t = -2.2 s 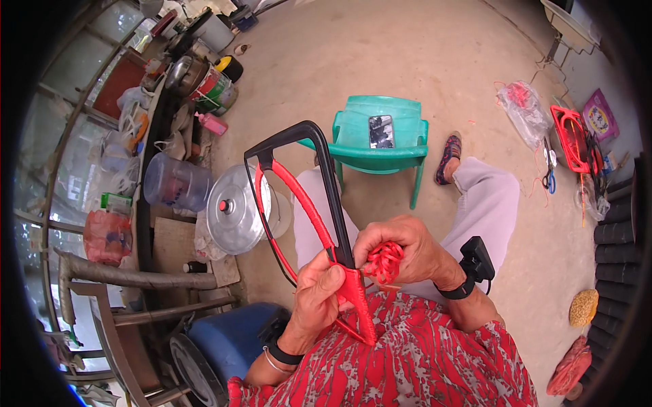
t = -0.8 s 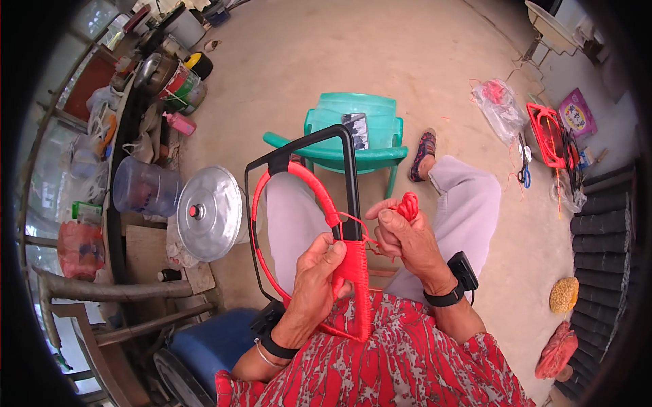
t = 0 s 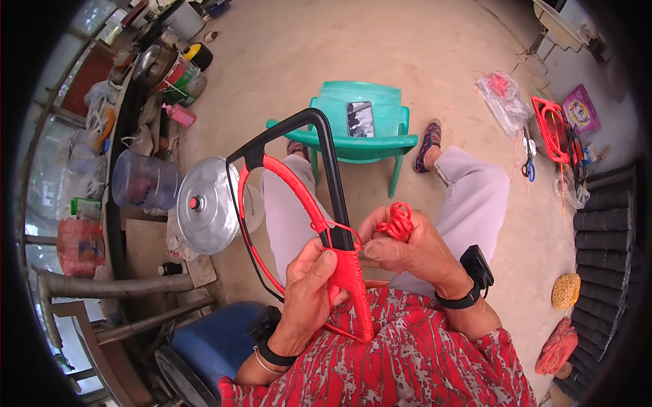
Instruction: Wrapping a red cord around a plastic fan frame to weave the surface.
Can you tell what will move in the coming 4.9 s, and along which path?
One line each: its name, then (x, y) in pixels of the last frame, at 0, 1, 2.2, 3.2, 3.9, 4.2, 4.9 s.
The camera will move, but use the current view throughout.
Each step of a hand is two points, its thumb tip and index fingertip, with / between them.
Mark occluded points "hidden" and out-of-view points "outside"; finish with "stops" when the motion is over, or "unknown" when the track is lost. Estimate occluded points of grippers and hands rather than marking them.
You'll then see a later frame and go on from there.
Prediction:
black fan frame partly wrapped in red cord: (300, 222) (280, 237) (292, 225) (284, 222) stops
bundle of red cord: (397, 224) (371, 256) (370, 216) (388, 212) (351, 203) (353, 208) (340, 221)
left hand: (327, 248)/(344, 240) (302, 281)/(319, 266) (303, 242)/(325, 231) (327, 211)/(329, 208) (358, 222)/(352, 213) (364, 231)/(359, 220) (350, 226)/(345, 217)
right hand: (364, 246)/(365, 237) (333, 283)/(339, 278) (342, 235)/(346, 235) (378, 225)/(384, 209) (372, 230)/(371, 205) (361, 225)/(362, 196) (342, 202)/(333, 193)

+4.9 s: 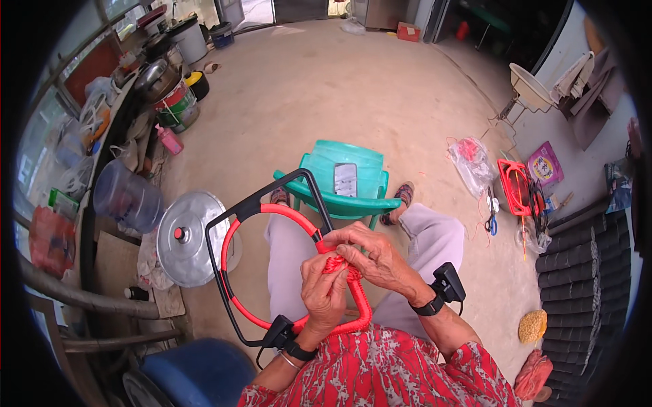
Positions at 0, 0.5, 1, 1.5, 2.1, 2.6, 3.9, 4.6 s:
bundle of red cord: (338, 266) (337, 266) (376, 216) (516, 184) (561, 213) (501, 207) (330, 265) (582, 270)
left hand: (345, 270)/(342, 263) (345, 274)/(343, 269) (331, 268)/(332, 262) (308, 256)/(313, 252) (303, 256)/(309, 253) (306, 256)/(309, 256) (327, 268)/(316, 252) (324, 253)/(325, 245)
right hand: (344, 249)/(336, 242) (347, 268)/(337, 259) (387, 218)/(374, 212) (520, 186)/(516, 181) (563, 211)/(561, 206) (505, 205)/(502, 202) (329, 273)/(330, 256) (588, 259)/(585, 257)

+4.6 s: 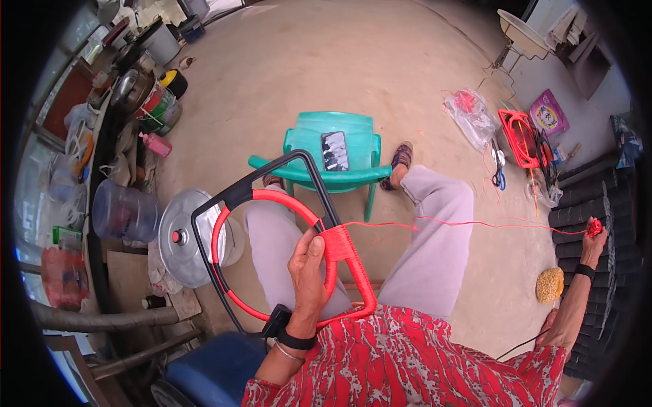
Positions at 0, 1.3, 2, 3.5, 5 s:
black fan frame partly wrapped in red cord: (279, 246) (286, 272) (286, 267) (277, 275) (273, 276)
bundle of red cord: (594, 228) (381, 282) (390, 285) (347, 327) (344, 323)
left hand: (314, 238)/(316, 227) (323, 315)/(333, 294) (339, 310)/(333, 283) (333, 314)/(325, 305) (318, 311)/(310, 303)
right hand: (600, 217)/(596, 214) (367, 310)/(357, 299) (370, 309)/(366, 286) (342, 341)/(343, 307) (341, 334)/(339, 306)

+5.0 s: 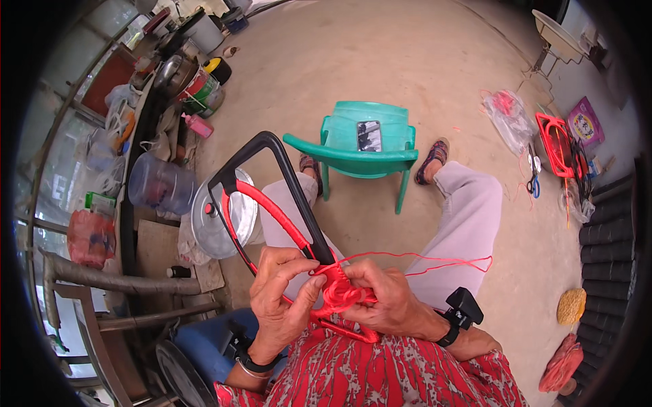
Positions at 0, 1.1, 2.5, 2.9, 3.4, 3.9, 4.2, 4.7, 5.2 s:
black fan frame partly wrapped in red cord: (283, 234) (288, 228) (293, 235) (295, 231) (295, 232) (300, 233) (305, 234) (306, 231) (313, 236)
bundle of red cord: (344, 294) (344, 288) (374, 217) (405, 198) (382, 219) (372, 216) (356, 201) (350, 211) (354, 228)
left hand: (319, 275)/(312, 264) (307, 282)/(324, 248) (332, 229)/(350, 223) (350, 230)/(354, 229) (359, 224)/(360, 221) (363, 227)/(366, 219) (370, 234)/(372, 215) (368, 227)/(371, 216) (378, 234)/(380, 224)
right hand: (340, 305)/(341, 274) (340, 298)/(347, 269) (355, 236)/(362, 223) (398, 227)/(392, 227) (399, 223)/(398, 216) (380, 231)/(385, 211) (372, 213)/(376, 202) (379, 220)/(383, 195) (368, 234)/(373, 216)

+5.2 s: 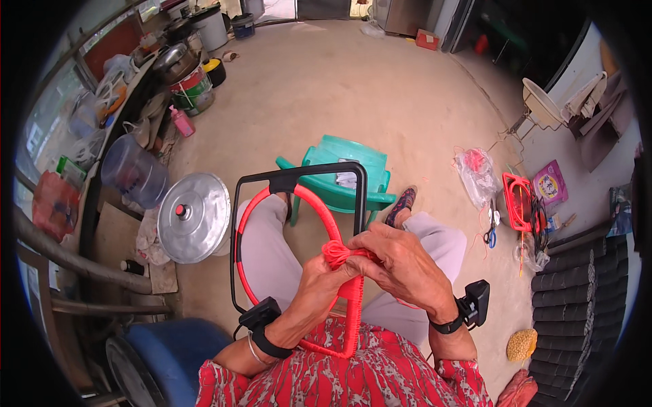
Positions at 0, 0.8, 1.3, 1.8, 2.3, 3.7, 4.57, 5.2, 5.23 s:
black fan frame partly wrapped in red cord: (298, 256) (287, 244) (275, 248) (273, 264) (269, 260) (300, 274) (297, 260) stops
bundle of red cord: (342, 253) (564, 319) (429, 252) (348, 292) (461, 261) (327, 173) (393, 214) (324, 266) (326, 269)
left hand: (358, 261)/(360, 253) (323, 243)/(330, 239) (283, 246)/(297, 261) (267, 260)/(285, 272) (253, 258)/(284, 253) (310, 252)/(321, 250) (335, 269)/(339, 274) (308, 254)/(324, 254) (311, 255)/(326, 254)
right hand: (355, 260)/(360, 245) (565, 313)/(558, 319) (423, 261)/(401, 259) (343, 315)/(335, 314) (450, 297)/(446, 306) (313, 200)/(299, 210) (393, 224)/(390, 222) (335, 269)/(326, 255) (335, 270)/(326, 255)

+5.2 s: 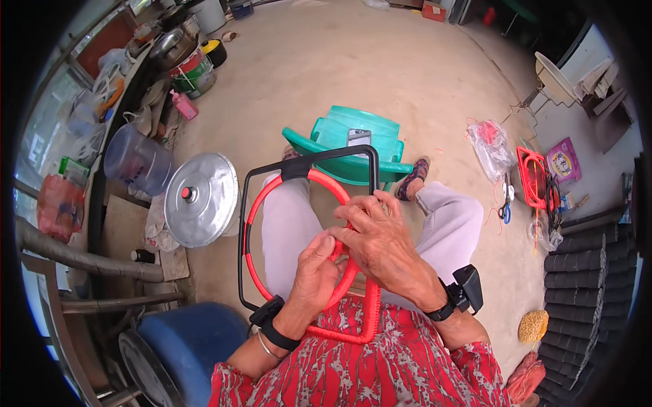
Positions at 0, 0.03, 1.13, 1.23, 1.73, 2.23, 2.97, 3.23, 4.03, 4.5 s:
black fan frame partly wrapped in red cord: (310, 242) (310, 242) (312, 238) (311, 236) (314, 230) (308, 241) (311, 245) (309, 246) (314, 247) (318, 248)
bundle of red cord: (340, 244) (342, 247) (390, 258) (446, 246) (531, 285) (395, 238) (355, 249) (355, 253) (357, 243) (357, 234)
left hand: (322, 231)/(340, 230) (326, 232)/(342, 230) (346, 255)/(350, 259) (341, 249)/(349, 251) (334, 250)/(345, 252) (301, 260)/(313, 269) (302, 271)/(312, 274) (301, 274)/(311, 277) (304, 266)/(321, 277) (314, 273)/(325, 279)
right hand: (352, 247)/(342, 232) (352, 247)/(342, 232) (396, 270)/(396, 260) (448, 254)/(445, 249) (538, 275)/(534, 281) (378, 263)/(366, 256) (335, 280)/(331, 274) (331, 286)/(329, 278) (340, 277)/(329, 275) (341, 264)/(331, 264)

